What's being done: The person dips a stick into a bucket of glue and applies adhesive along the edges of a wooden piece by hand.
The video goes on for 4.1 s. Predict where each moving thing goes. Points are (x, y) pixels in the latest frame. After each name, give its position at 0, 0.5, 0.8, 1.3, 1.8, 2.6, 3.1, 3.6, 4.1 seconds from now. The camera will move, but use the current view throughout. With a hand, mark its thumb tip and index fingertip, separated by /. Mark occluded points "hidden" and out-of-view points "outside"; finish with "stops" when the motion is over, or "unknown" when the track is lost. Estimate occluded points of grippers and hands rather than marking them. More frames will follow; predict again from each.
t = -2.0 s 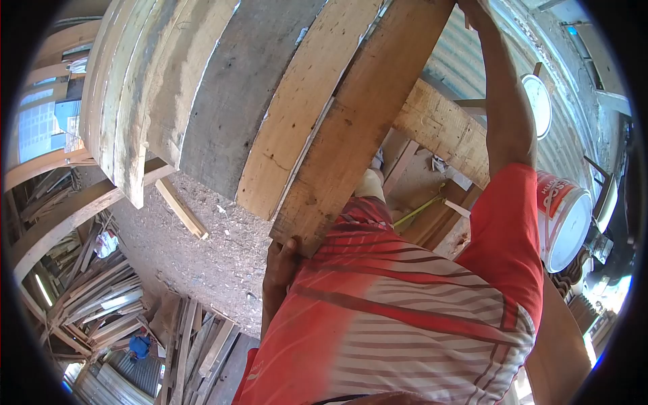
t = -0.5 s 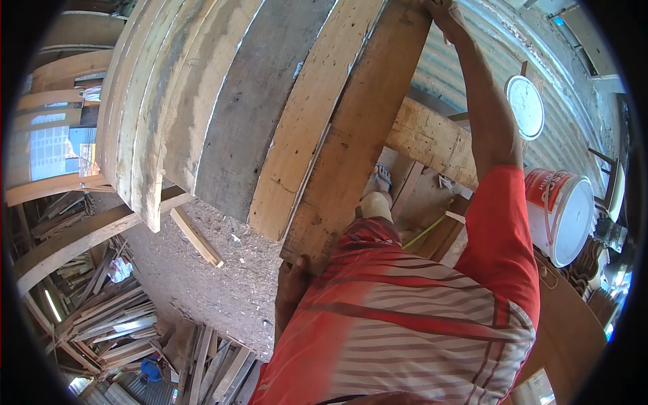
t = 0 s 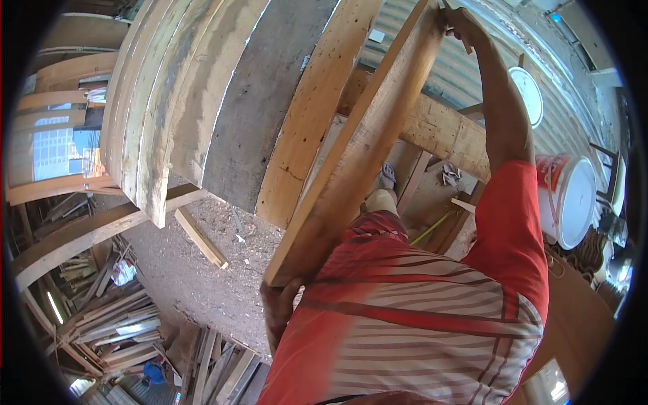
light brown wooden plank: (359, 147) (336, 159) (343, 147) (282, 240) (309, 216) (324, 192) (314, 204) (304, 208) (293, 216)
thin flat wooden glue stick: (457, 27) (550, 123) (591, 218) hidden hidden (508, 245) (374, 196) (369, 194) (376, 179)
left hand: (300, 279)/(290, 261) (243, 280)/(234, 253) (239, 267)/(225, 240) (281, 289)/(256, 267) (278, 280)/(258, 251) (267, 273)/(257, 244) (267, 277)/(256, 245) (262, 274)/(251, 249) (260, 276)/(248, 251)

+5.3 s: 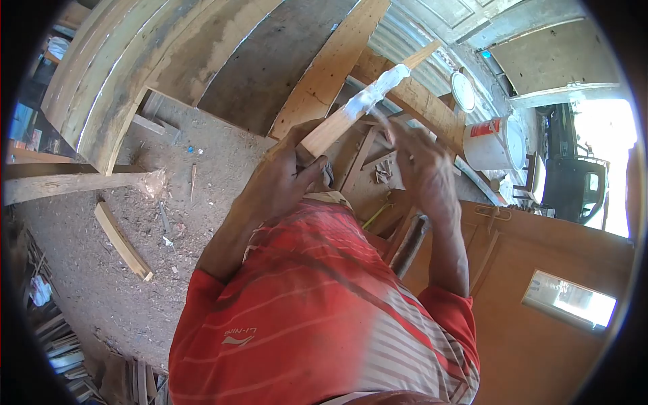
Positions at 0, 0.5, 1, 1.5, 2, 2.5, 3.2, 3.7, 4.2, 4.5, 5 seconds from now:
light brown wooden plank: (373, 93) (370, 95) (365, 98) (361, 100) (362, 103) (371, 102) (372, 106) (368, 102) (364, 97) (364, 97) (361, 101)
thin flat wooden glue stick: (383, 119) (391, 113) (365, 149) (361, 155) (353, 161) (353, 157) (363, 149) (376, 142) (359, 174) (350, 183) (359, 139)
left hand: (321, 160)/(316, 123) (319, 160)/(311, 121) (318, 162)/(310, 126) (316, 162)/(308, 127) (320, 163)/(312, 135) (324, 164)/(314, 135) (325, 164)/(319, 136) (321, 163)/(312, 142) (318, 158)/(308, 132) (317, 157)/(311, 125) (314, 160)/(308, 125)
right hand: (400, 149)/(392, 126) (401, 141)/(394, 115) (393, 182)/(373, 145) (386, 184)/(372, 153) (388, 188)/(367, 160) (393, 188)/(372, 153) (388, 192)/(376, 151) (392, 187)/(386, 152) (369, 200)/(367, 177) (361, 210)/(356, 187) (386, 173)/(375, 141)

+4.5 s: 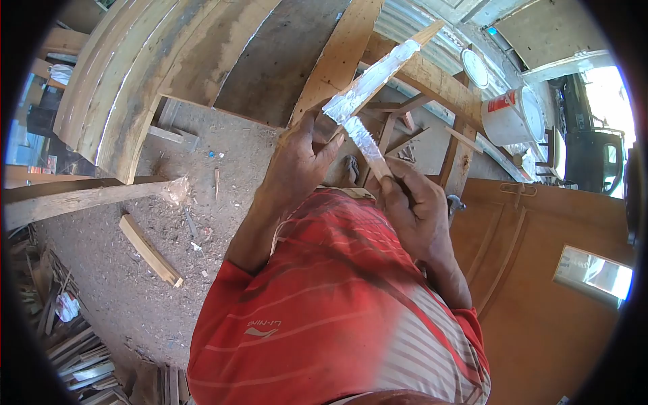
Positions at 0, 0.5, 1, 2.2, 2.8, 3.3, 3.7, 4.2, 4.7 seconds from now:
thin flat wooden glue stick: (375, 159) (378, 114) (396, 115) (372, 138) (385, 127) (366, 132) (360, 137) (403, 77) (389, 81)
right hand: (389, 185)/(381, 163) (410, 146)/(394, 114) (417, 131)/(409, 112) (400, 162)/(384, 129) (404, 159)/(395, 121) (395, 160)/(381, 130) (390, 165)/(371, 135) (424, 101)/(416, 79) (415, 105)/(398, 81)

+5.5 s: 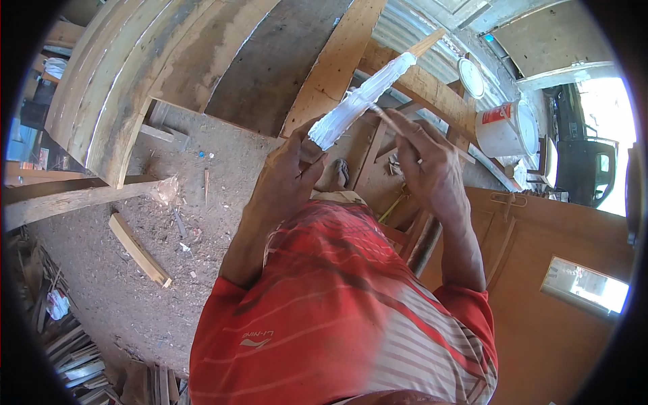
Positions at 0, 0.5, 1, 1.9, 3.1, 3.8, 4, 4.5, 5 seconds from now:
light brown wooden plank: (370, 91) (379, 102) (391, 107) (383, 100) (369, 80) (380, 75) (375, 71) stops
thin flat wooden glue stick: (381, 112) (400, 100) (409, 148) (363, 180) (436, 53) (406, 63) (428, 50) (428, 41) (442, 47)
left hand: (326, 159)/(314, 132) (318, 165)/(327, 125) (316, 171)/(340, 128) (329, 164)/(323, 122) (309, 155)/(300, 134) (322, 145)/(311, 120) (311, 147)/(302, 114) (306, 151)/(300, 115) (310, 146)/(305, 111)
right hand: (404, 147)/(393, 112) (422, 115)/(413, 103) (421, 159)/(410, 141) (386, 201)/(379, 172) (448, 75)/(444, 57) (407, 78)/(409, 69) (430, 64)/(431, 55) (438, 61)/(432, 42) (454, 59)/(449, 48)

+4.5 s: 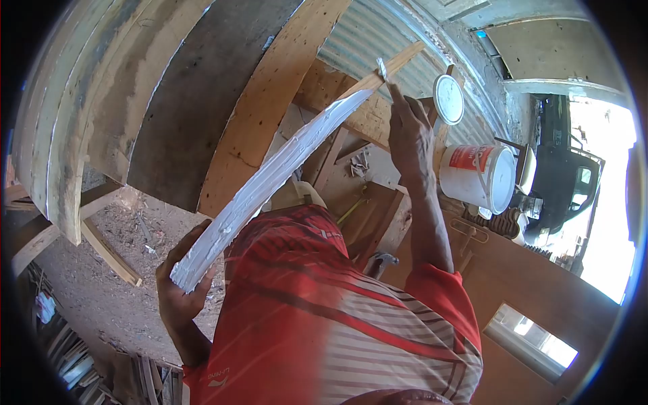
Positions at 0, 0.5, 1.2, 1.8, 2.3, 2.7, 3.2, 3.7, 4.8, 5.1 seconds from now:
light brown wooden plank: (294, 152) (286, 160) (284, 161) (282, 164) (279, 163) (275, 164) (278, 165) (275, 168) (281, 181) (284, 190)
thin flat wooden glue stick: (388, 81) (407, 91) (399, 117) (399, 93) (379, 102) (378, 114) (354, 135) (389, 101) (362, 130) (359, 170)
left hand: (207, 271)/(197, 230) (210, 267)/(199, 230) (208, 266)/(199, 228) (207, 265)/(198, 228) (205, 264)/(197, 227) (204, 262)/(195, 224) (206, 264)/(196, 225) (203, 265)/(195, 227) (212, 267)/(203, 233) (204, 263)/(213, 242)
right hand: (398, 112)/(394, 84) (422, 112)/(418, 93) (416, 140)/(411, 117) (411, 116)/(406, 99) (398, 129)/(389, 105) (393, 136)/(388, 115) (376, 165)/(371, 147) (401, 119)/(398, 108) (390, 154)/(382, 144) (382, 184)/(372, 174)

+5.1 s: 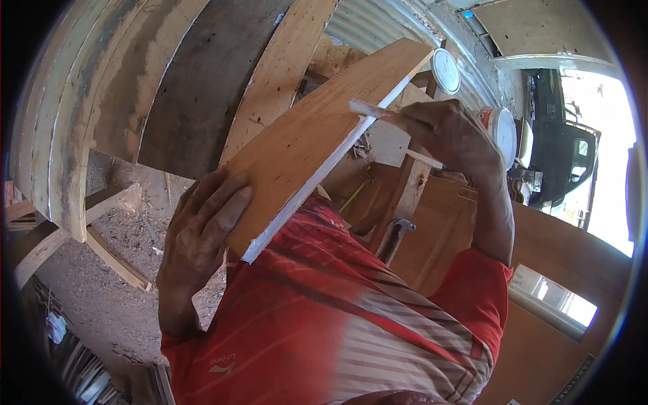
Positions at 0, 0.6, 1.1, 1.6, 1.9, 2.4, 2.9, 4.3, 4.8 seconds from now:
light brown wooden plank: (319, 132) (313, 122) (307, 121) (304, 115) (299, 117) (297, 111) (297, 110) (297, 103) (293, 107)
thin flat wooden glue stick: (385, 114) (438, 71) (411, 49) (422, 50) (412, 54) (405, 66) (419, 49) (408, 33) (391, 57)
left hand: (232, 223)/(247, 188) (222, 250)/(209, 209) (227, 259)/(200, 223) (217, 255)/(192, 220) (211, 252)/(188, 216) (205, 242)/(183, 202) (199, 238)/(177, 200) (193, 229)/(176, 190) (194, 231)/(176, 192)
right hand: (408, 124)/(396, 118) (438, 82)/(434, 72) (416, 65)/(414, 53) (432, 62)/(426, 50) (423, 70)/(418, 57) (420, 88)/(414, 68) (427, 64)/(423, 52) (421, 50)/(413, 37) (407, 81)/(399, 61)

